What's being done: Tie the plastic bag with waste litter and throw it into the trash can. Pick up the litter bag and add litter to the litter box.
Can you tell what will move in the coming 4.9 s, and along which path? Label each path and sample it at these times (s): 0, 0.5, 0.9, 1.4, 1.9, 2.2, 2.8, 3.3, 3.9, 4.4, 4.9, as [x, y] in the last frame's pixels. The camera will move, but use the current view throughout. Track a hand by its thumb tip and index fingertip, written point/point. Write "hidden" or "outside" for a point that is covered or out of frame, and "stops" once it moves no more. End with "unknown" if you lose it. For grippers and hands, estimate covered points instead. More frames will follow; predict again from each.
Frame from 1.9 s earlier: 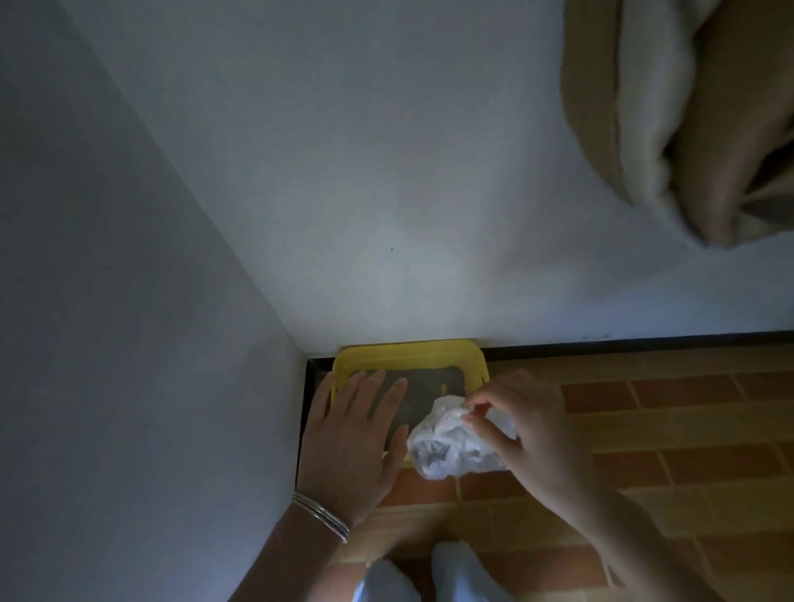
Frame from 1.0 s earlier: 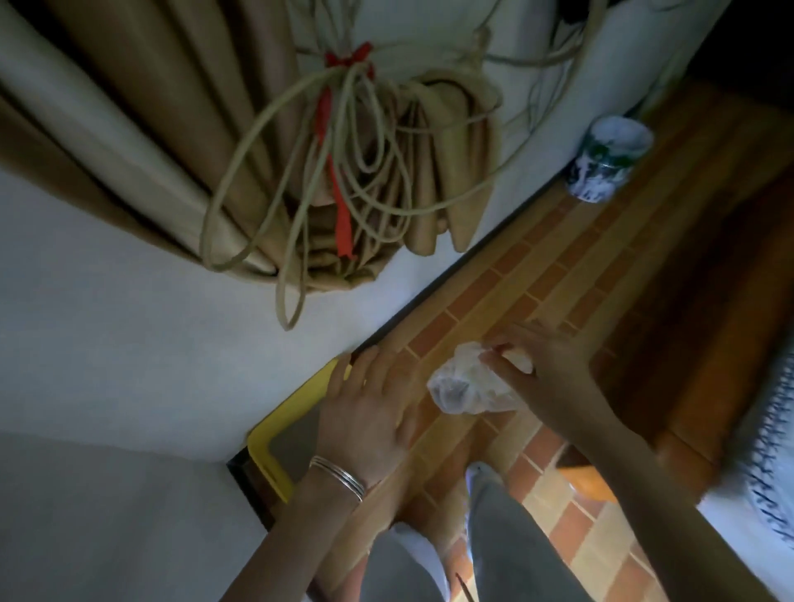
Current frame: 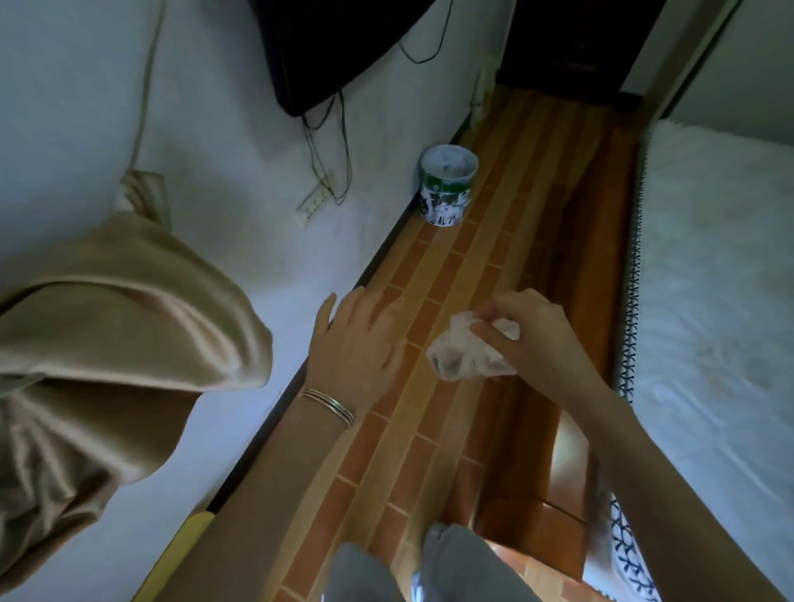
small white plastic waste bag: [466, 349] [504, 306] [509, 231] [528, 212] [519, 166] [509, 150] [466, 137] [452, 152] [464, 154] [464, 154] hidden
left hand: [395, 337]/[394, 306] [440, 201]/[436, 193] [464, 131]/[466, 124] [512, 88]/[507, 88] [512, 63]/[507, 67] [501, 45]/[493, 50] [482, 48]/[473, 55] [471, 57]/[463, 67] [490, 18]/[482, 24] [526, 4]/[521, 6] outside
right hand: [470, 320]/[468, 322] [513, 195]/[514, 195] [532, 123]/[530, 126] [558, 75]/[558, 78] [551, 47]/[551, 49] [535, 28]/[536, 31] [497, 32]/[497, 34] [485, 50]/[480, 50] [511, 15]/[505, 7] [548, 6]/outside outside

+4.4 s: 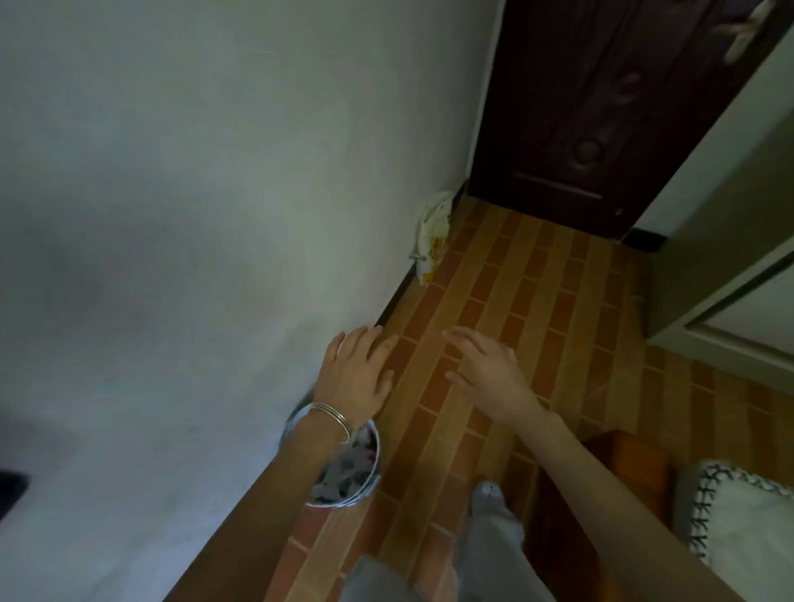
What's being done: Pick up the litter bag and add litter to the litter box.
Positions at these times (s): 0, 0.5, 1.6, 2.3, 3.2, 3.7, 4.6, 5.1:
yellow and white cat litter bag: [432, 237] [432, 237] [432, 237] [432, 237] [432, 237] [432, 237] [441, 228] [468, 182]
left hand: [387, 370]/[388, 345] [500, 278]/[498, 250] [501, 161]/[493, 158] [511, 126]/[498, 128] [482, 122]/[465, 122] [462, 173]/[444, 167] [438, 211]/[435, 213] [469, 146]/[464, 151]
right hand: [448, 370]/[443, 329] [569, 261]/[561, 228] [556, 142]/[548, 127] [541, 104]/[528, 96] [493, 106]/[479, 101] [480, 145]/[464, 139] [453, 183]/[456, 184] [478, 117]/[480, 118]

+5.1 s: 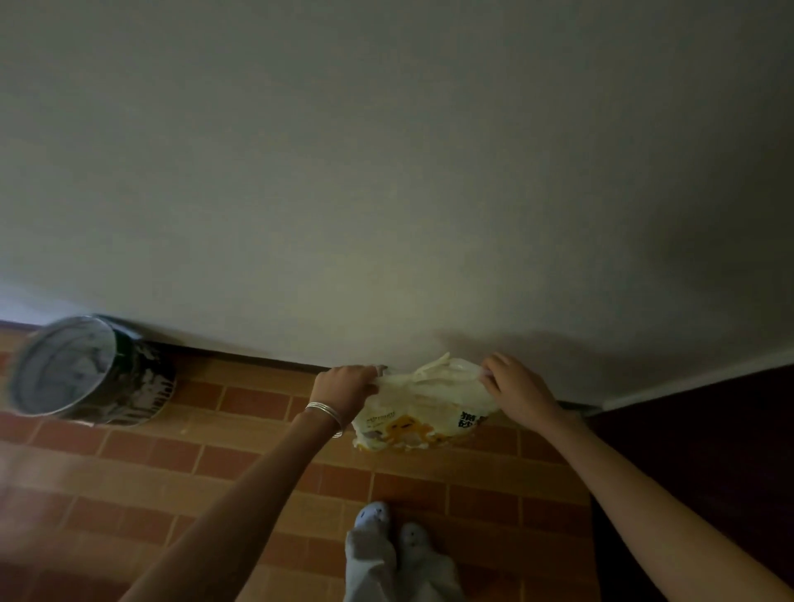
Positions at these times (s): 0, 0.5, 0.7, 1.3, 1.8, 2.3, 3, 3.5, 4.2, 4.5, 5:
yellow and white cat litter bag: [419, 407] [351, 425] [277, 449] outside outside outside outside outside outside outside outside
left hand: [378, 377]/[374, 371] [244, 426]/[241, 436] [106, 486]/[117, 496] outside outside outside outside outside outside outside outside
right hand: [481, 372]/[486, 378] [415, 362]/[430, 366] [308, 382]/[324, 379] outside outside outside outside outside outside outside outside

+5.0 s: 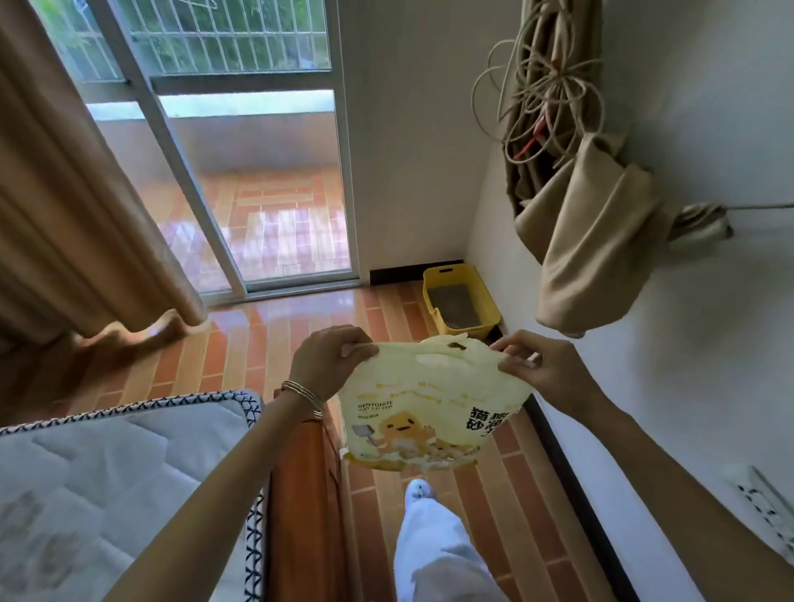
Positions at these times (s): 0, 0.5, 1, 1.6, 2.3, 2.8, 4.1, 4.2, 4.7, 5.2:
yellow and white cat litter bag: [426, 405] [415, 261] [395, 205] [381, 182] [393, 172] [396, 215] [419, 289] [422, 294] [431, 303] [435, 299]
left hand: [374, 344]/[370, 352] [373, 223]/[369, 232] [366, 179]/[364, 187] [365, 160]/[364, 167] [382, 156]/[380, 164] [398, 200]/[398, 203] [404, 286]/[409, 274] [400, 297]/[406, 284] [392, 318]/[406, 300] [396, 312]/[407, 299]
right hand: [497, 365]/[491, 352] [460, 232]/[457, 224] [433, 189]/[433, 185] [414, 174]/[412, 169] [412, 182]/[412, 176] [412, 223]/[414, 224] [411, 307]/[424, 307] [405, 315]/[421, 315] [398, 330]/[418, 324] [405, 327]/[422, 323]

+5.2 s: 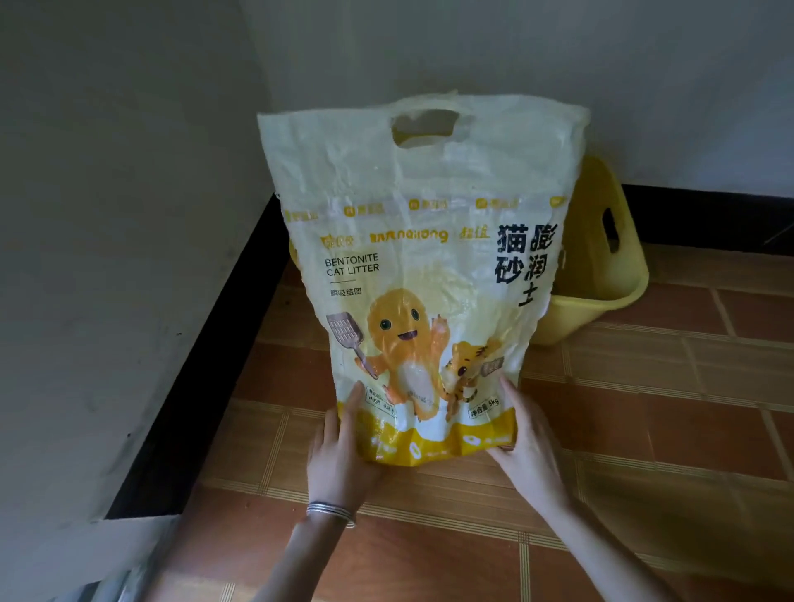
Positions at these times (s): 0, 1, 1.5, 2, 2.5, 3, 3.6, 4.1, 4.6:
yellow and white cat litter bag: [424, 288] [440, 305] [435, 295] [497, 270] [491, 334] [460, 372] [452, 383] [451, 338] [450, 320]
left hand: [395, 454]/[360, 385] [354, 404]/[334, 403] [327, 372]/[307, 372] [368, 312]/[349, 309] [363, 406]/[333, 400] [385, 531]/[376, 477] [414, 355]/[392, 303] [418, 216]/[417, 191] [405, 206]/[398, 201]
right hand: [471, 445]/[502, 377] [528, 390]/[531, 373] [543, 360]/[548, 383] [625, 312]/[632, 340] [612, 412]/[654, 470] [531, 533]/[540, 477] [534, 368]/[543, 313] [516, 202]/[506, 178] [518, 213]/[524, 211]

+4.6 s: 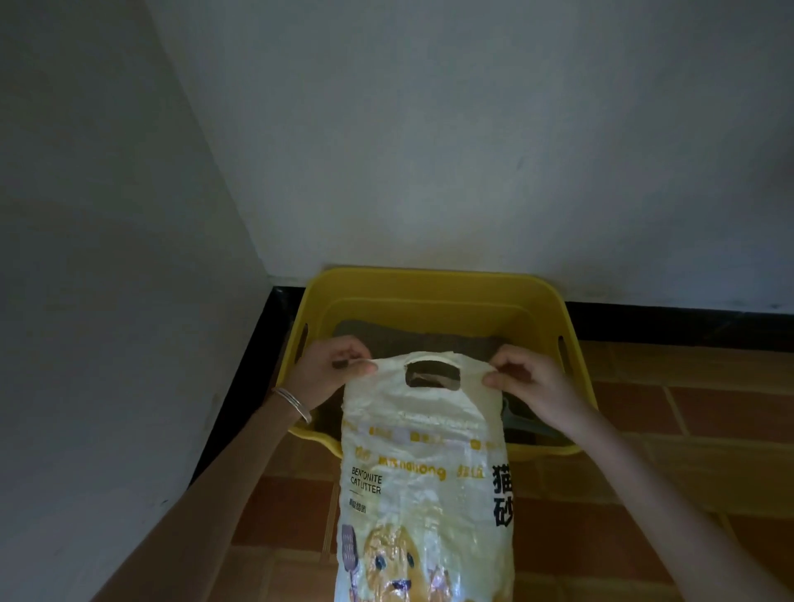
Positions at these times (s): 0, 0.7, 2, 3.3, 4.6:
yellow and white cat litter bag: [426, 490] [416, 503] outside hidden hidden
left hand: [380, 367]/[373, 368] [330, 355]/[329, 345] [303, 434]/[285, 436] unknown
right hand: [480, 378]/[484, 381] [539, 370]/[529, 368] [558, 461]/[576, 472] unknown

